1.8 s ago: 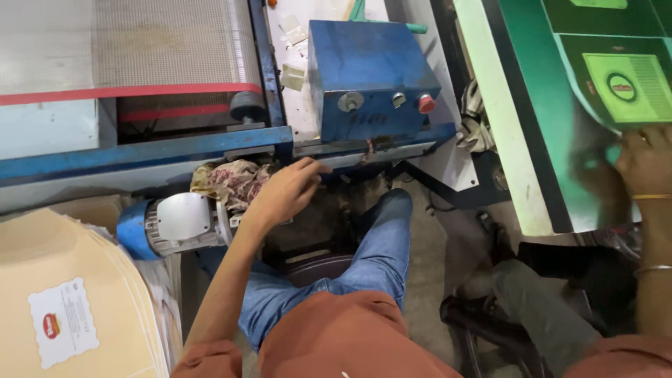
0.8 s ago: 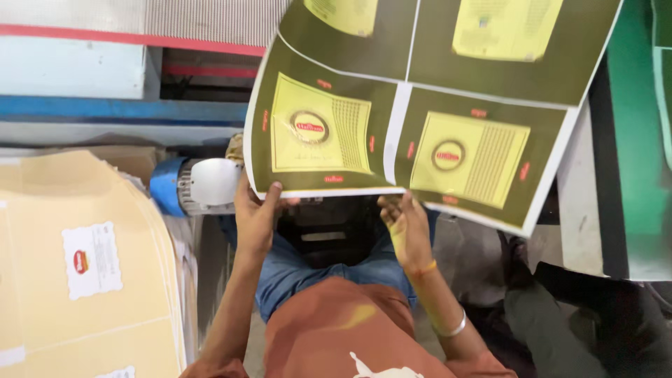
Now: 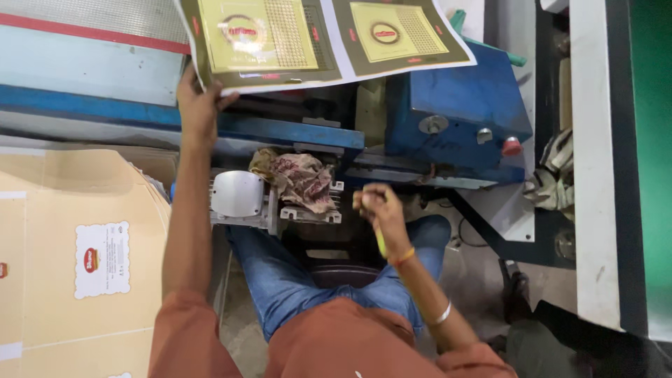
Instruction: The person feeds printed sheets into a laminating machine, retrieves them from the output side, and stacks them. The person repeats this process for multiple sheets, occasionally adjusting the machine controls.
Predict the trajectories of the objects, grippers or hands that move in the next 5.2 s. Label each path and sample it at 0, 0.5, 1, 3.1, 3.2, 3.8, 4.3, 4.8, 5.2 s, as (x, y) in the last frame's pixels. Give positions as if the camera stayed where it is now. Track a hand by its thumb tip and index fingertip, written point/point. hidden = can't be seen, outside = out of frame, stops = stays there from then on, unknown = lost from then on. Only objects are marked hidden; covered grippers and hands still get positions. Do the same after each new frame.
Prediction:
olive and yellow printed sheet: (328, 26) (297, 27) (245, 27) hidden hidden hidden hidden hidden hidden
olive and yellow printed sheet: hidden hidden hidden hidden hidden (494, 110) (371, 84) (320, 46) (274, 23)
left hand: (220, 82)/(210, 56) (209, 59)/(198, 48) (240, 70)/(225, 44) (334, 169)/(341, 163) (332, 169)/(339, 163) (406, 206)/(385, 162) (264, 184)/(259, 155) (201, 108)/(187, 83) (256, 75)/(243, 49)
right hand: (368, 198)/(368, 190) (371, 244)/(372, 238) (367, 240)/(368, 233) unknown

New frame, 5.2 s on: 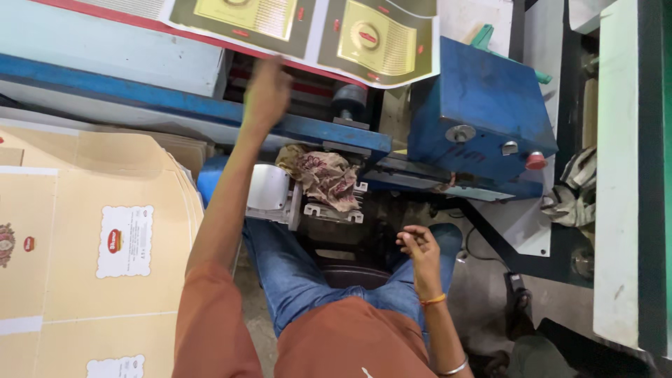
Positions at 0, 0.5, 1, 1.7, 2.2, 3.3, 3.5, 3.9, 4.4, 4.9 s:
olive and yellow printed sheet: (320, 26) (257, 12) outside outside outside hidden hidden hidden hidden hidden
left hand: (287, 74)/(277, 48) (295, 57)/(287, 32) (296, 66)/(294, 67) (284, 70)/(286, 72) (286, 66)/(285, 68) (294, 74)/(294, 76) (293, 73)/(293, 75) (284, 88)/(289, 88) (326, 131)/(333, 132) (448, 231)/(457, 200)
right hand: (405, 234)/(405, 227) (393, 235)/(393, 228) (548, 314)/(600, 356) (537, 302)/(603, 343) (535, 297)/(598, 338) (536, 306)/(594, 331) (587, 343)/(596, 345) (639, 355)/(659, 357) outside (559, 259)/(557, 250)

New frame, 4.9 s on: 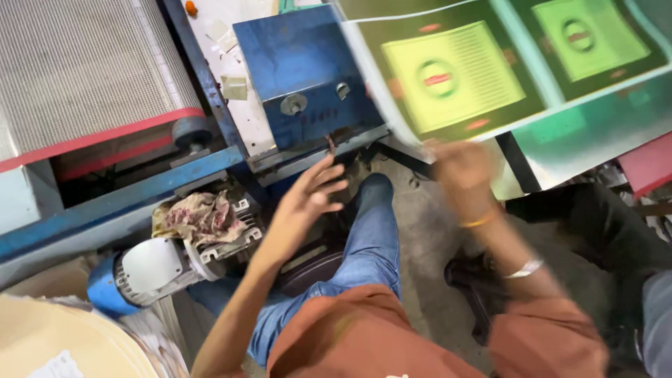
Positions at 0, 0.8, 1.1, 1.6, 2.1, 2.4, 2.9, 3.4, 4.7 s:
olive and yellow printed sheet: (514, 53) (223, 50) (149, 37) (69, 26) (29, 65) (29, 65) (29, 65) hidden hidden
left hand: (325, 196)/(327, 161) (110, 172)/(70, 138) outside (35, 151)/(4, 145) (63, 155)/(47, 150) (85, 161)/(84, 158) (89, 169)/(92, 166) (88, 169)/(93, 166) (92, 172)/(98, 171)
right hand: (439, 154)/(431, 148) (292, 106)/(290, 112) (187, 77)/(185, 84) (102, 75)/(102, 79) (209, 113)/(204, 119) (396, 136)/(390, 134) (477, 181)/(532, 186) (466, 186)/(529, 189) (515, 179)/(507, 176)

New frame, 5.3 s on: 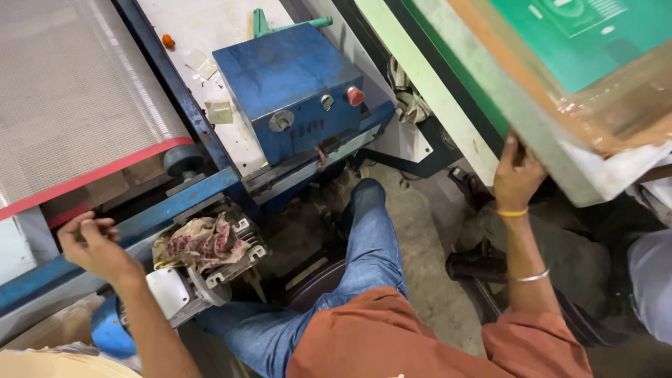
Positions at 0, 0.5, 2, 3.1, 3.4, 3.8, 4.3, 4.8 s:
olive and yellow printed sheet: hidden (572, 15) (120, 142) outside outside outside outside hidden
left hand: (87, 221)/(88, 217) (132, 223)/(135, 219) (182, 237)/(184, 228) (132, 148)/(93, 145) (137, 151)/(124, 150) (122, 160)/(109, 158) (156, 217)/(169, 208) (208, 214)/(221, 209)
right hand: (510, 135)/(515, 122) (568, 67)/(560, 61) (285, 156)/(281, 144) (319, 231)/(315, 223) (373, 194)/(373, 193) (498, 162)/(495, 164) (492, 162)/(494, 149) (557, 77)/(551, 67)

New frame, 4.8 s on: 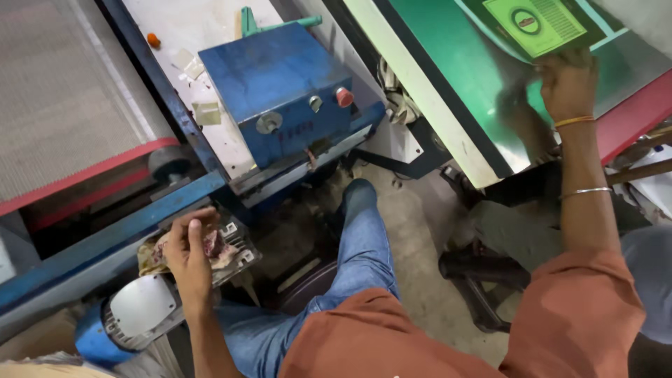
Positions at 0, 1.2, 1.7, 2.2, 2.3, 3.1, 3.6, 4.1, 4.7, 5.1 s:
olive and yellow printed sheet: (541, 25) (192, 149) (115, 174) (36, 125) (24, 113) outside outside outside outside hidden
left hand: (195, 220)/(208, 215) (171, 270)/(152, 242) (215, 241)/(219, 227) (77, 171)/(62, 167) (54, 159)/(39, 156) (110, 154)/(68, 142) (73, 166)/(76, 167) (103, 187)/(107, 182) (255, 192)/(255, 184) (280, 200)/(283, 190)
right hand: (546, 79)/(540, 69) (344, 187)/(344, 173) (283, 193)/(280, 179) (327, 217)/(319, 219) (332, 221)/(326, 223) (306, 243)/(304, 236) (524, 161)/(512, 166) (497, 158)/(492, 158) (506, 71)/(524, 45) (517, 91)/(508, 86)

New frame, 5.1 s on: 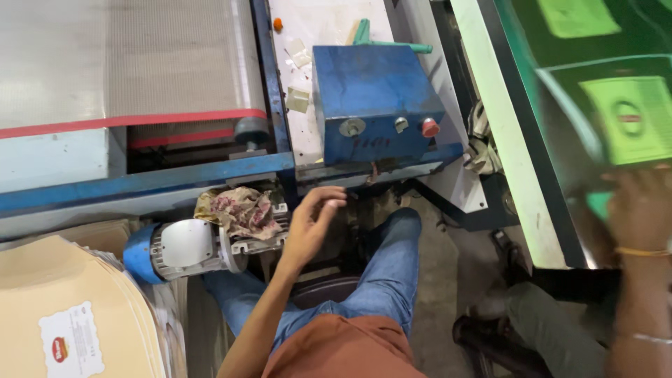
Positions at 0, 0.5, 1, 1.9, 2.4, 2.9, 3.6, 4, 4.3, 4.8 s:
olive and yellow printed sheet: (604, 73) (454, 88) (302, 97) (221, 65) (159, 67) (81, 77) (17, 74) (17, 74) hidden hidden
olive and yellow printed sheet: hidden hidden (588, 57) hidden hidden hidden hidden hidden (646, 116) (656, 100)
left hand: (335, 202)/(341, 194) (318, 197)/(302, 180) (248, 202)/(270, 177) (200, 120)/(177, 115) (147, 109)/(121, 116) (222, 111)/(198, 91) (243, 166)/(249, 162) (285, 189)/(293, 185) (320, 209)/(329, 204) (367, 225)/(377, 220)
right hand: (614, 185)/(606, 177) (349, 263)/(353, 245) (378, 167)/(385, 152) (351, 237)/(352, 229) (347, 243)/(348, 235) (387, 226)/(387, 223) (558, 244)/(556, 237) (579, 250)/(583, 237) (630, 186)/(670, 161) (602, 205)/(596, 202)

